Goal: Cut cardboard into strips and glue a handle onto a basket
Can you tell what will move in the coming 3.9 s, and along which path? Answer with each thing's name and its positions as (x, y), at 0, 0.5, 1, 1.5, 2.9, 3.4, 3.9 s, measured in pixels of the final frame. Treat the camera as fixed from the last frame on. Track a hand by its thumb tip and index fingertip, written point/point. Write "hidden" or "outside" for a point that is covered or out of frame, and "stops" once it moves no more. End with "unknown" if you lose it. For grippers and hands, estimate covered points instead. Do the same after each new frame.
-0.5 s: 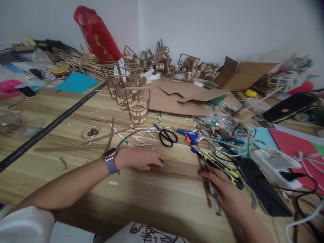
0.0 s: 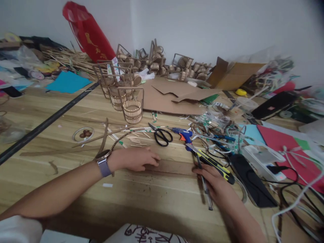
black pen with clear barrel: (204, 182) (204, 181) (203, 181) (202, 179) (216, 182) (194, 185) (206, 184)
left hand: (143, 167)/(158, 170) (143, 166)/(158, 169) (150, 166)/(155, 170) (153, 164)/(152, 169) (152, 163)/(177, 170) unknown
right hand: (203, 177)/(191, 172) (203, 176)/(191, 172) (202, 175)/(191, 172) (202, 175)/(191, 171) (196, 177)/(193, 176) (176, 178)/(175, 179) (186, 177)/(184, 178)

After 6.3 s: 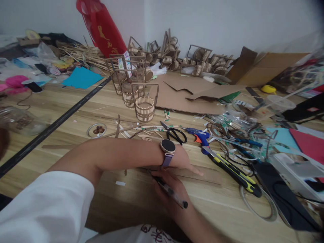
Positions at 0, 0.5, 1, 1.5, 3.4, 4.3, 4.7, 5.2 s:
black pen with clear barrel: (169, 190) (199, 201) (246, 203) (274, 217) (206, 160) hidden hidden hidden
yellow and black utility knife: (235, 173) (235, 173) (235, 173) (235, 173) hidden (221, 162) (229, 180) (224, 200)
wide cardboard strip: (184, 178) (184, 178) (184, 178) (184, 178) (184, 178) (185, 175) (183, 175) (180, 172)
narrow cardboard strip: (182, 173) (180, 171) (177, 172) (177, 171) (186, 169) (177, 161) (171, 159) (171, 154)
left hand: (169, 161)/(200, 173) (167, 163)/(201, 175) (163, 162)/(199, 171) (163, 161)/(200, 173) (182, 173)/(190, 172) (160, 158)/(167, 160) (164, 173)/(166, 172) (163, 175)/(167, 168)
right hand: (156, 181)/(149, 177) (179, 187)/(174, 183) (221, 193)/(214, 188) (237, 200)/(230, 195) (215, 162)/(209, 155) (223, 167)/(224, 161) (222, 165)/(219, 167) (220, 185)/(208, 173)

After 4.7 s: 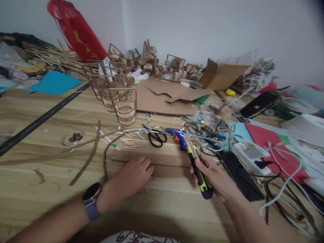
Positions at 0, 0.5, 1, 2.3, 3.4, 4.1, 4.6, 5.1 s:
yellow and black utility knife: (198, 169) (194, 187) (188, 192) (159, 178) (153, 175) (156, 177) (162, 179) (168, 180)
wide cardboard strip: (161, 171) (159, 169) (156, 167) (149, 168) stops
narrow cardboard strip: (153, 159) (153, 153) (151, 150) (154, 153) stops
left hand: (147, 173)/(148, 172) (146, 176)/(150, 168) (142, 175)/(147, 168) (149, 159)/(150, 145) (152, 166)/(152, 148) stops
right hand: (192, 157)/(192, 160) (189, 174)/(183, 166) (181, 188)/(173, 167) (160, 180)/(160, 177) (167, 176)/(154, 172) (169, 177)/(160, 177) (175, 177)/(166, 177) (180, 178)/(169, 177)

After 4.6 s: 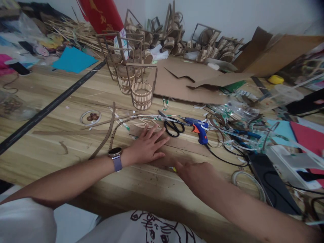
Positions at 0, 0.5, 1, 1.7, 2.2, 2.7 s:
yellow and black utility knife: (176, 170) (183, 172) (176, 169) (183, 172) (188, 175) (196, 179)
right hand: (191, 171)/(180, 169) (196, 173)/(183, 169) (190, 170)/(182, 171) (195, 173)/(183, 168) (198, 173)/(187, 169) (205, 176)/(193, 172)

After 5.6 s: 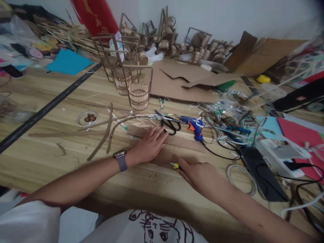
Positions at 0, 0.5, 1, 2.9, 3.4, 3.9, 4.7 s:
yellow and black utility knife: (181, 169) (173, 166) (170, 165) hidden hidden (223, 184) (168, 164)
right hand: (181, 169)/(181, 168) (175, 168)/(176, 168) (182, 165)/(175, 166) unknown

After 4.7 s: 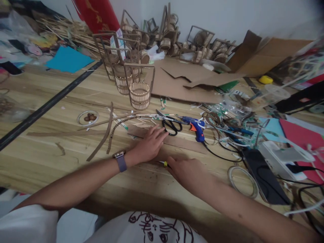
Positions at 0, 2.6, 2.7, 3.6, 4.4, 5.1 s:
yellow and black utility knife: (169, 165) (215, 178) (201, 175) (159, 167) (155, 166) (166, 169)
left hand: (161, 142)/(169, 135) (142, 160)/(145, 149) (147, 165)/(150, 153) (160, 145)/(164, 138) (164, 151)/(166, 137) (165, 154)/(168, 140)
right hand: (170, 166)/(172, 166) (214, 177)/(209, 175) (199, 175)/(195, 171) (164, 167)/(163, 167) (171, 165)/(160, 161) (183, 170)/(170, 169)

